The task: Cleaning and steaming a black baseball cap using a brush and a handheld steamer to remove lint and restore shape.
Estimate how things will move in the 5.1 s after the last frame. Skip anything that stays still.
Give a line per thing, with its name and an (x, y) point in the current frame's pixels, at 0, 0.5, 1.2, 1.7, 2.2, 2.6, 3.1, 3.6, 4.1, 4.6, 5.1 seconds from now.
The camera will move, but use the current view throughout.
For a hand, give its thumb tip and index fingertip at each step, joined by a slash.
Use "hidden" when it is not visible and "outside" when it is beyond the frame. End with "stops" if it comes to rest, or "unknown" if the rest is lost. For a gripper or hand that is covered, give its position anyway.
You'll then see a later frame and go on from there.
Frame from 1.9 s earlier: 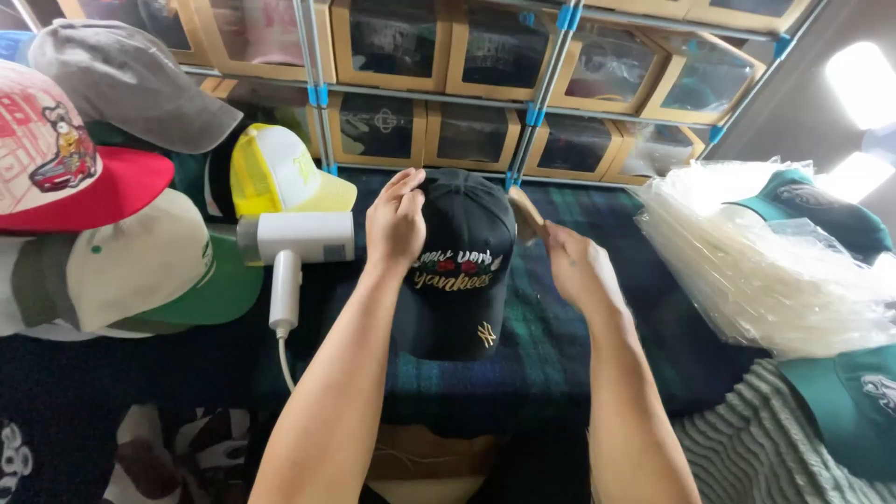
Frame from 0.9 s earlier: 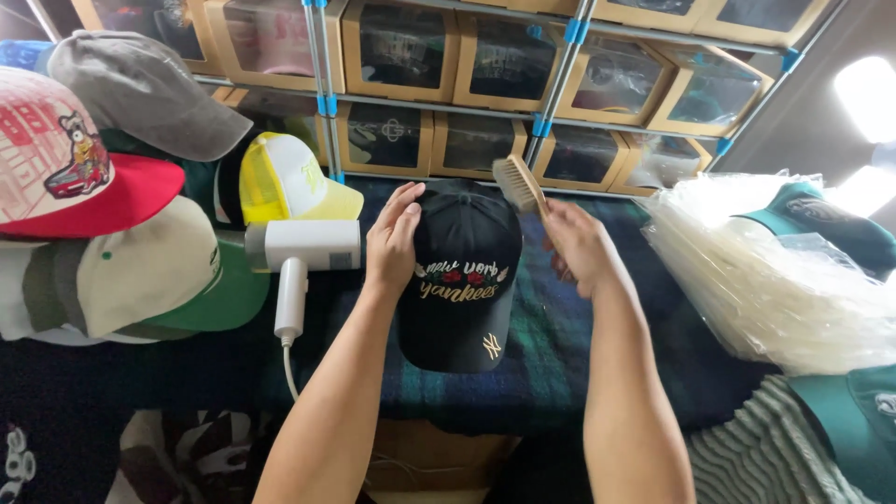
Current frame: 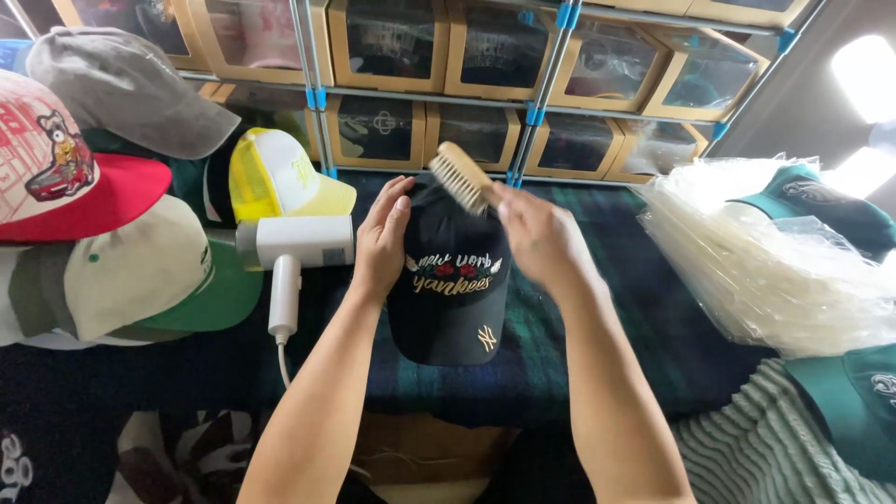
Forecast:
wooden bristle brush: (463, 178) (537, 172) (371, 205) (364, 245) (368, 250) (434, 164) (502, 175) (460, 137) (497, 174) (448, 147) (379, 229)
left hand: (403, 198)/(411, 181) (428, 207)/(422, 190) (359, 238)/(357, 240) (357, 265)/(355, 265) (366, 282)/(364, 267) (398, 184)/(405, 181) (484, 165)/(482, 173) (432, 132)/(430, 142) (467, 159)/(472, 174) (415, 151)/(416, 167) (358, 232)/(356, 227)
right hand: (504, 210)/(491, 187) (538, 235)/(551, 222) (506, 239)/(498, 229) (484, 239)/(482, 219) (480, 246)/(483, 221) (478, 248)/(493, 221) (479, 247)/(505, 216) (484, 249)/(503, 219) (476, 249)/(499, 217) (516, 207)/(518, 214) (508, 189)/(498, 190)

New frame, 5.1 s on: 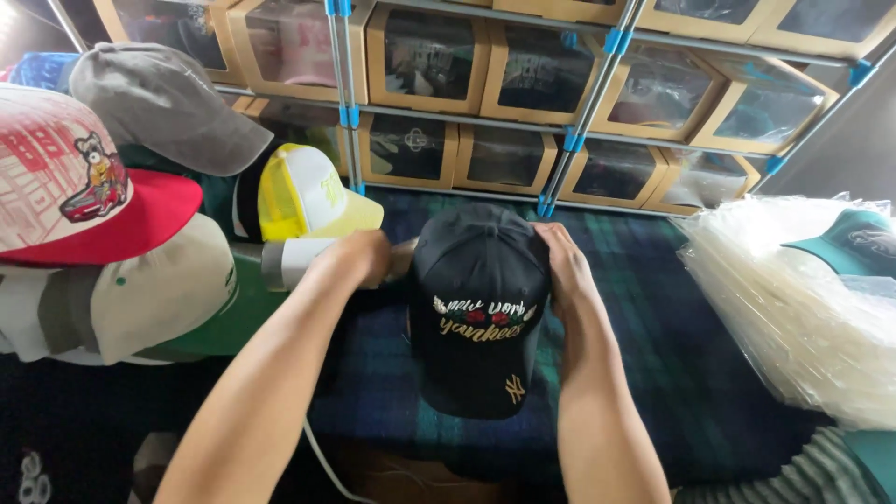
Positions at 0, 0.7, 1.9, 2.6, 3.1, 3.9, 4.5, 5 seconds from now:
wooden bristle brush: (402, 255) (410, 239) (398, 247) (425, 252) (393, 217) (523, 191) (436, 233) (497, 189)
left hand: (380, 258)/(379, 251) (398, 285)/(395, 252) (386, 281)/(388, 266) (409, 300)/(408, 262) (377, 239)/(364, 227) (459, 269)/(423, 235) (460, 283)/(398, 240) (458, 269)/(428, 232)
right hand: (541, 224)/(529, 224) (517, 221)/(501, 219) (524, 224)/(509, 212) (518, 224)/(508, 210) (536, 221)/(533, 218) (524, 271)/(542, 222) (485, 255)/(469, 235) (551, 206)/(539, 197)

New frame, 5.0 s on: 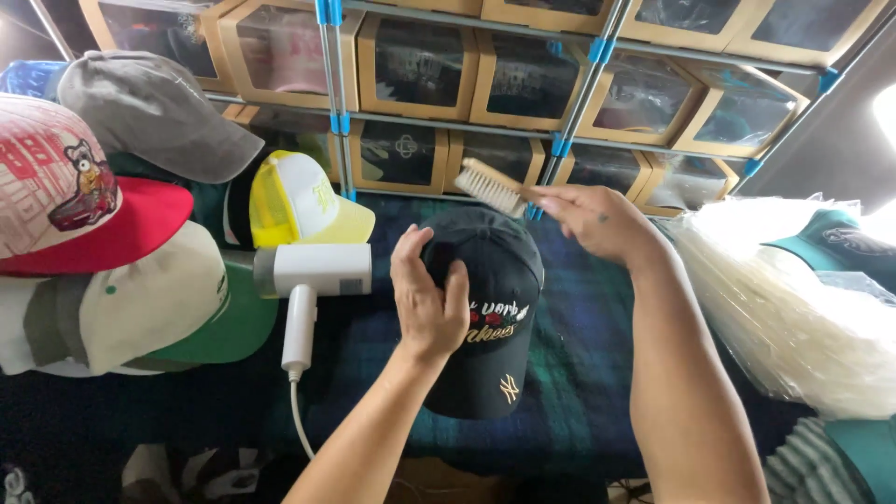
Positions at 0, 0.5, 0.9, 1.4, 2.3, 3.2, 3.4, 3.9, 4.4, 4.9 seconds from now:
wooden bristle brush: (493, 186) (537, 222) (560, 242) (566, 279) (553, 247) (563, 261) (541, 263) (538, 253) (535, 241) (410, 395)
left hand: (457, 266)/(427, 229) (467, 228)/(466, 202) (451, 229)/(460, 209) (446, 234)/(452, 210) (440, 231)/(443, 212) (437, 228)/(443, 208) (438, 229)/(441, 209) (439, 229)/(442, 209) (417, 334)/(395, 303) (379, 371)/(414, 364)
right hand: (546, 202)/(535, 194) (573, 239)/(569, 245) (595, 270)/(589, 266) (583, 335)/(580, 312) (577, 301)/(571, 279) (579, 311)/(570, 294) (561, 323)/(557, 301) (544, 263)/(538, 278) (576, 288)/(568, 270) (462, 428)/(444, 398)

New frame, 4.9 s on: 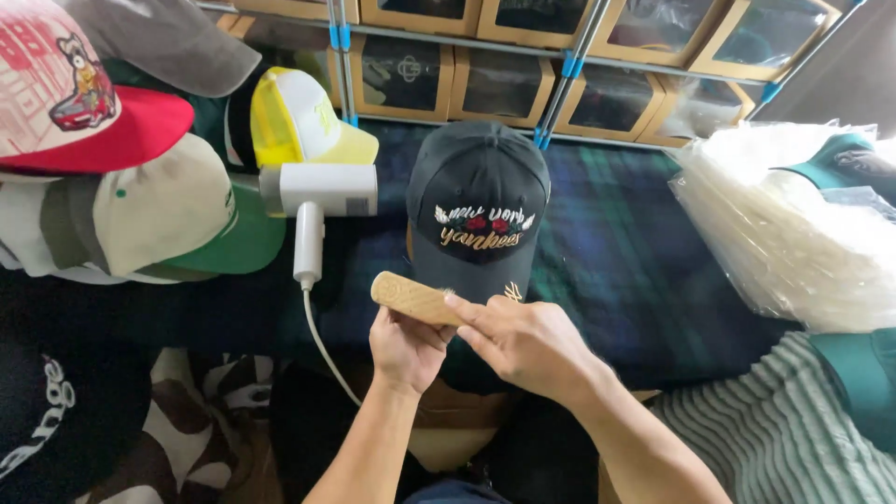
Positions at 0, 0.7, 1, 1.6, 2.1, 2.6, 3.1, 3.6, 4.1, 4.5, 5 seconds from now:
wooden bristle brush: (417, 298) (567, 269) (456, 282) (474, 233) (547, 156) (571, 223) (579, 252) (499, 232) (509, 161) (563, 192) (502, 134)
left hand: (386, 289)/(419, 282) (429, 302)/(449, 306) (442, 308)/(451, 302) (446, 284)/(420, 266) (493, 221)/(440, 153) (479, 210)/(444, 156) (447, 171)/(450, 145) (451, 156)/(457, 134) stops
right hand: (466, 327)/(449, 302) (602, 314)/(601, 301) (514, 299)/(504, 281) (537, 264)/(531, 253) (571, 213)/(568, 209) (567, 280)/(571, 272) (608, 290)/(613, 280) (531, 275)/(536, 262) (543, 215)/(541, 203) (573, 229)/(568, 219) (539, 174)/(536, 167)

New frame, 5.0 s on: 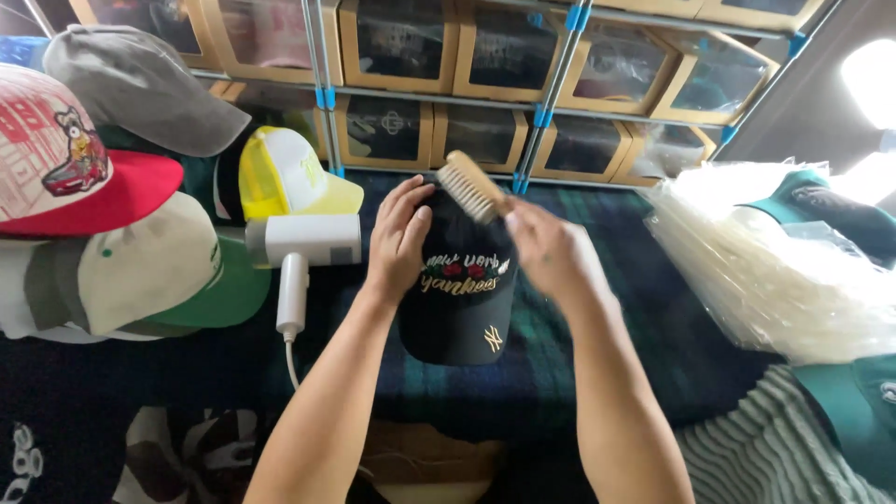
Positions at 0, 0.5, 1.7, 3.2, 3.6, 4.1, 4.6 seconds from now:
wooden bristle brush: (473, 188) (468, 168) (486, 166) (526, 209) (514, 186) (529, 210) (536, 268)
right hand: (510, 224)/(508, 217) (507, 194)/(504, 180) (519, 191)/(516, 188) (543, 213)/(531, 222) (545, 222)/(542, 209) (542, 266)/(546, 238) (541, 315)/(538, 292)

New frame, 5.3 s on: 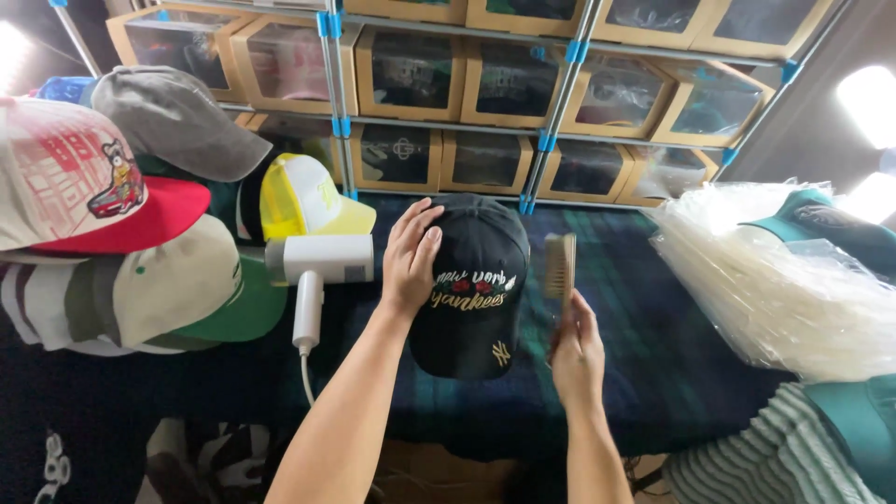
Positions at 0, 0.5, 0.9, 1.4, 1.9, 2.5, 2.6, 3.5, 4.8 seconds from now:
wooden bristle brush: (561, 269) (510, 246) (538, 268) (439, 156) (397, 214) (403, 211) (459, 180) (407, 218) (441, 216)
left hand: (435, 229)/(442, 209) (439, 230)/(443, 209) (440, 230)/(445, 210) (432, 188)/(422, 162) (378, 220)/(368, 224) (388, 206)/(370, 219) (436, 177)/(431, 185) (378, 238)/(377, 240) (424, 255)/(419, 229)
right hand: (570, 314)/(568, 295) (542, 298)/(536, 270) (548, 279)/(546, 273) (481, 256)/(486, 233) (494, 258)/(492, 246) (494, 255)/(493, 243) (492, 257)/(491, 246) (509, 211)/(495, 199) (509, 212)/(495, 202)

